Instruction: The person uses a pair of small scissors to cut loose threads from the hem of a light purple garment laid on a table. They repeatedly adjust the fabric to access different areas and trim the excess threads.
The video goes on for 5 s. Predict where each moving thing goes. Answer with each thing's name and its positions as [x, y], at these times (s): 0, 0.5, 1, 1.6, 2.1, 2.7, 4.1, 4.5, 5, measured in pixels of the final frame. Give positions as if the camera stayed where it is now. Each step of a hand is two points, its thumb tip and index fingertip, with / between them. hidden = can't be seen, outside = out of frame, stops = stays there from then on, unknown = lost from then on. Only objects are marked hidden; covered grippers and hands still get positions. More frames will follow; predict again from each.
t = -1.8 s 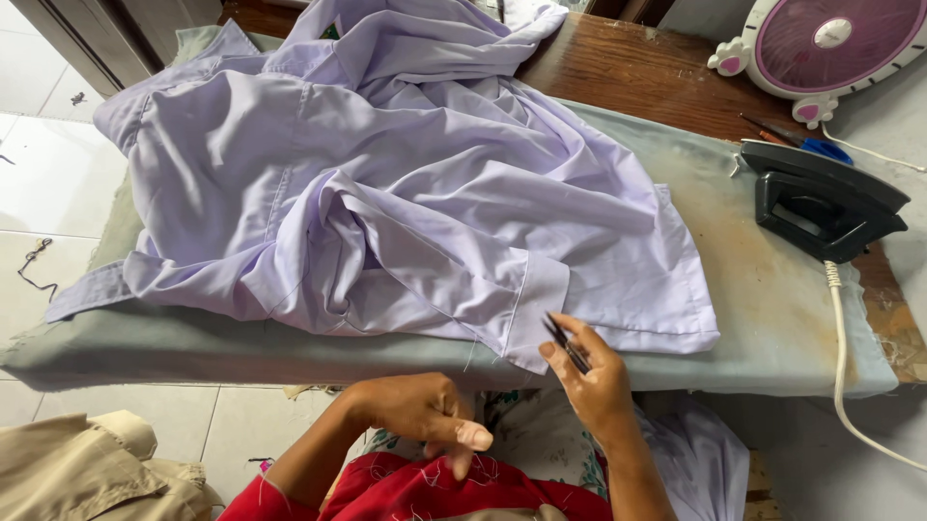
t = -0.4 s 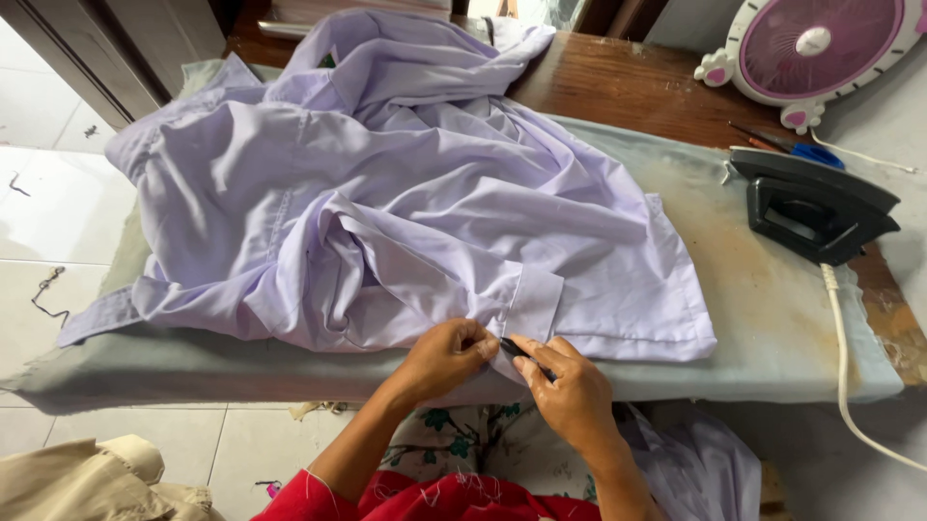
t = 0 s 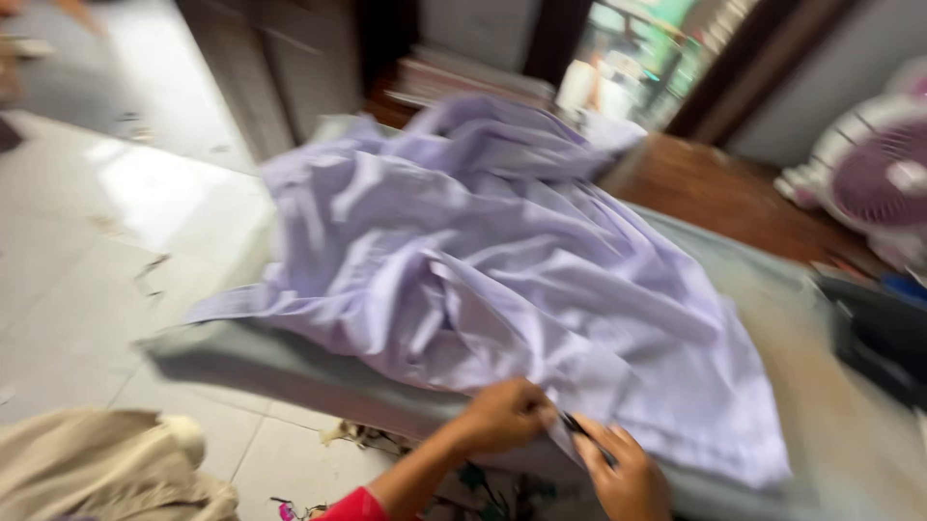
small black thread scissors: [587, 439] [581, 424] [581, 441] [575, 439] [575, 389] [593, 383] [621, 446] [626, 404] [614, 467]
left hand: [547, 416]/[540, 424] [544, 415]/[542, 421] [547, 408]/[543, 416] [545, 420]/[541, 432] [527, 393]/[530, 382] [559, 392]/[557, 391] [573, 437]/[590, 414] [566, 397]/[572, 389] [542, 351]/[544, 349]
right hand: [581, 437]/[574, 414] [585, 445]/[568, 424] [579, 446]/[570, 419] [573, 447]/[564, 422] [559, 395]/[561, 384] [579, 387]/[576, 389] [608, 446]/[602, 432] [597, 399]/[609, 394] [581, 466]/[575, 468]

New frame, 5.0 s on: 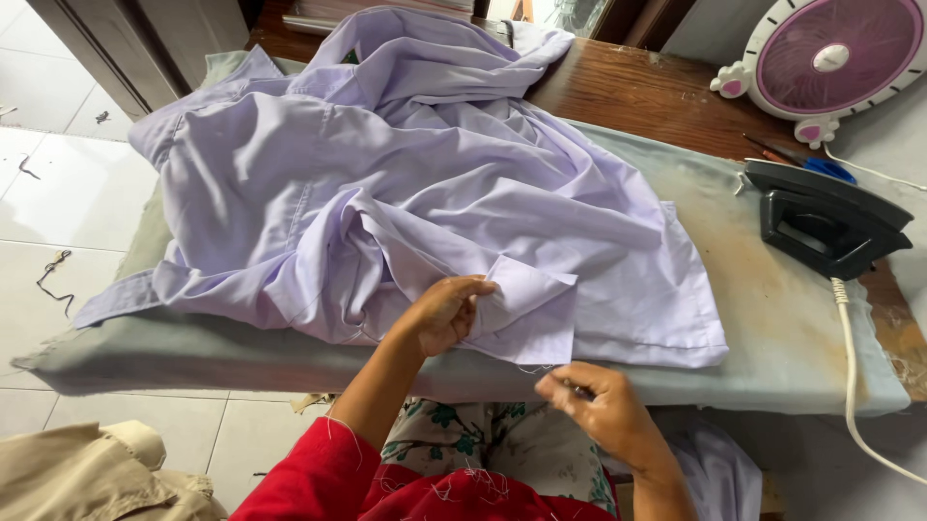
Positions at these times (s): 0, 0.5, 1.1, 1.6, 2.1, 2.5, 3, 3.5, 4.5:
small black thread scissors: [575, 388] [528, 330] [549, 395] [579, 422] [555, 377] [552, 372] [540, 358] [530, 350] [531, 336]
left hand: [494, 287]/[496, 285] [440, 269]/[446, 265] [538, 299]/[553, 288] [547, 343]/[553, 306] [528, 316]/[550, 306] [526, 316]/[545, 306] [511, 308]/[532, 302] [516, 311]/[529, 301] [514, 305]/[526, 298]
right hand: [544, 392]/[539, 395] [516, 334]/[509, 333] [541, 392]/[543, 375] [551, 424]/[549, 382] [564, 388]/[557, 358] [569, 385]/[551, 355] [552, 369]/[539, 346] [536, 362]/[532, 352] [520, 340]/[522, 320]

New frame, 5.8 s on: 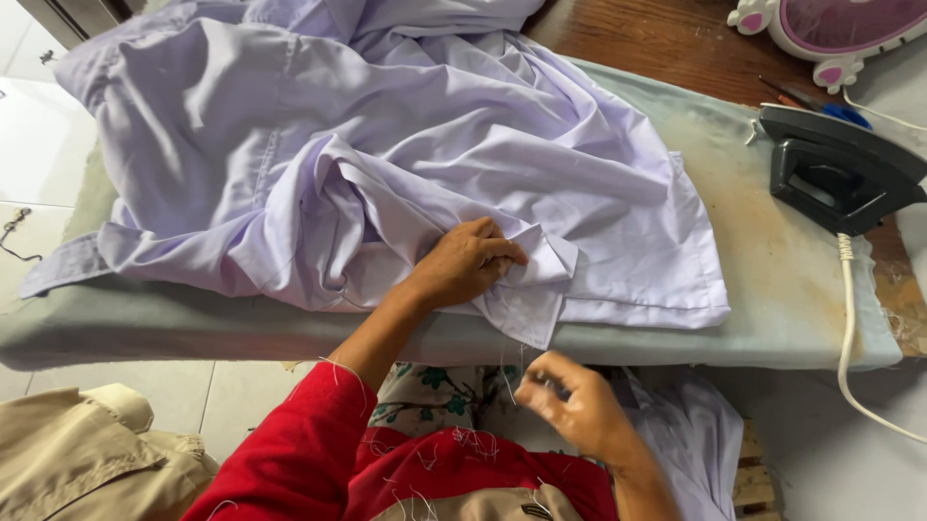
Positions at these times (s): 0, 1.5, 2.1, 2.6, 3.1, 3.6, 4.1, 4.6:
small black thread scissors: [547, 385] [545, 364] [539, 362] [547, 361] [530, 430] [545, 364] [538, 358] [520, 354]
left hand: [506, 264]/[525, 262] [506, 270]/[525, 263] [507, 273]/[524, 265] [520, 306]/[527, 267] stops
right hand: [521, 388]/[533, 396] [537, 369]/[555, 382] [532, 369]/[545, 377] [536, 365]/[553, 390] [507, 427]/[517, 420] [535, 371]/[548, 374] [527, 363]/[540, 369] [508, 358]/[524, 363]

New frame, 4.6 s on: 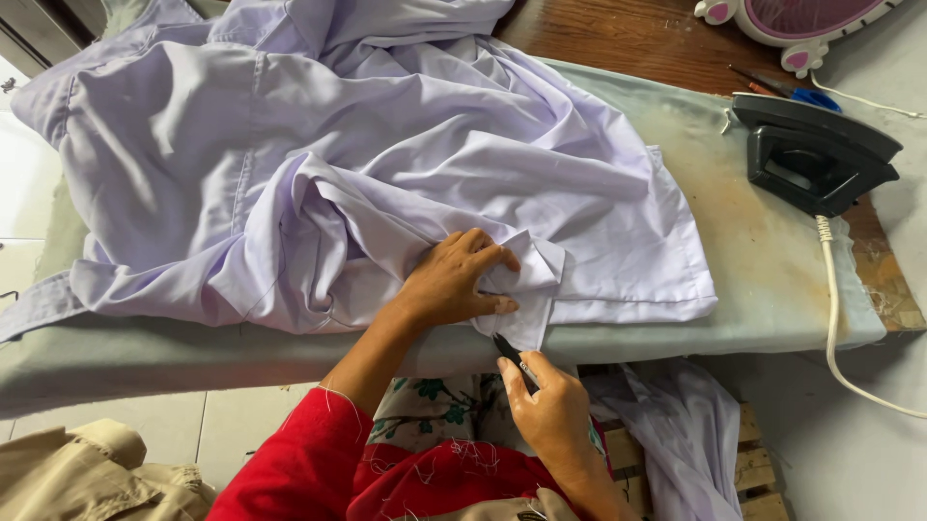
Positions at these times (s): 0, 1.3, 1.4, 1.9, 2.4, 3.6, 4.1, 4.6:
small black thread scissors: [514, 360] [533, 362] [500, 352] [541, 393] [522, 362] [519, 361] [497, 447] [568, 324]
left hand: [512, 310]/[515, 272] [509, 309]/[513, 272] [510, 309]/[512, 272] [510, 309]/[514, 273] [511, 311]/[513, 273] [508, 310]/[511, 272] [510, 311]/[513, 273] [512, 302]/[515, 300]
right hand: [503, 365]/[519, 369] [514, 360]/[518, 345] [500, 354]/[504, 336] [516, 399]/[523, 387] [514, 372]/[529, 361] [509, 367]/[518, 363] [479, 444]/[502, 445] [540, 330]/[553, 355]

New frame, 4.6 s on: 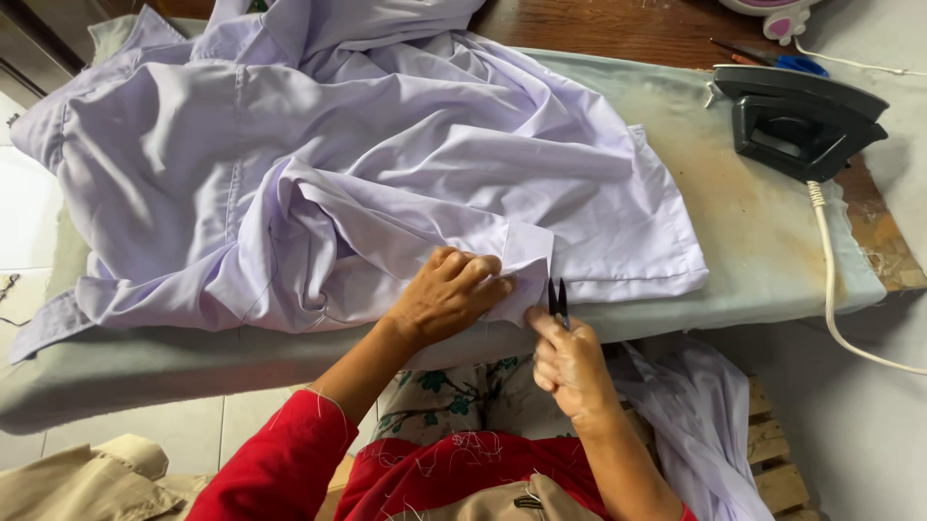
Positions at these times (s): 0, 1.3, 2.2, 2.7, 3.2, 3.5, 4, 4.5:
small black thread scissors: [558, 307] [487, 339] [518, 314] [503, 310] [502, 305] [501, 304] [494, 303] [471, 295]
left hand: [499, 290]/[502, 287] [477, 257]/[457, 271] [468, 263]/[467, 278] [468, 261]/[453, 284] [470, 257]/[463, 289] [469, 258]/[456, 293] [468, 257]/[428, 285] [469, 255]/[426, 283]
right hand: [531, 315]/[545, 338] [468, 347]/[481, 359] [496, 321]/[495, 333] [483, 306]/[483, 312] [496, 312]/[503, 306] [495, 306]/[501, 304] [490, 306]/[500, 300] [468, 294]/[465, 282]

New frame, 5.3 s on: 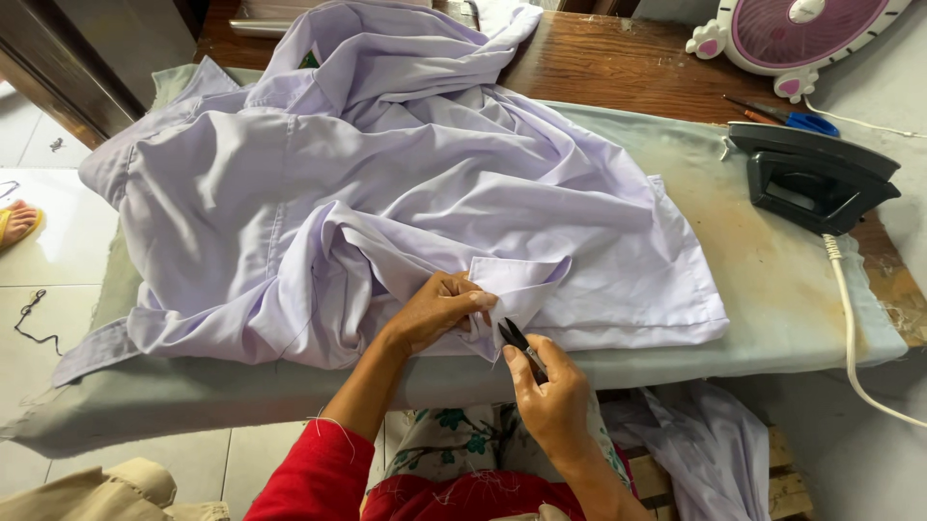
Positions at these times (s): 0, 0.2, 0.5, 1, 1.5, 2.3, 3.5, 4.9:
small black thread scissors: [521, 349] [520, 347] [517, 343] [524, 341] [503, 430] [511, 338] [517, 331] [566, 284]
left hand: [497, 300]/[488, 324] [497, 298]/[490, 323] [497, 296]/[489, 322] [497, 296]/[491, 322] [490, 278]/[484, 308] [486, 281]/[480, 302] [485, 277]/[475, 300] [457, 266]/[456, 268]
right hand: [510, 352]/[518, 348] [509, 351]/[518, 349] [507, 346]/[516, 348] [514, 345]/[516, 353] [476, 427]/[488, 436] [500, 345]/[512, 344] [505, 338]/[517, 349] [529, 295]/[532, 301]

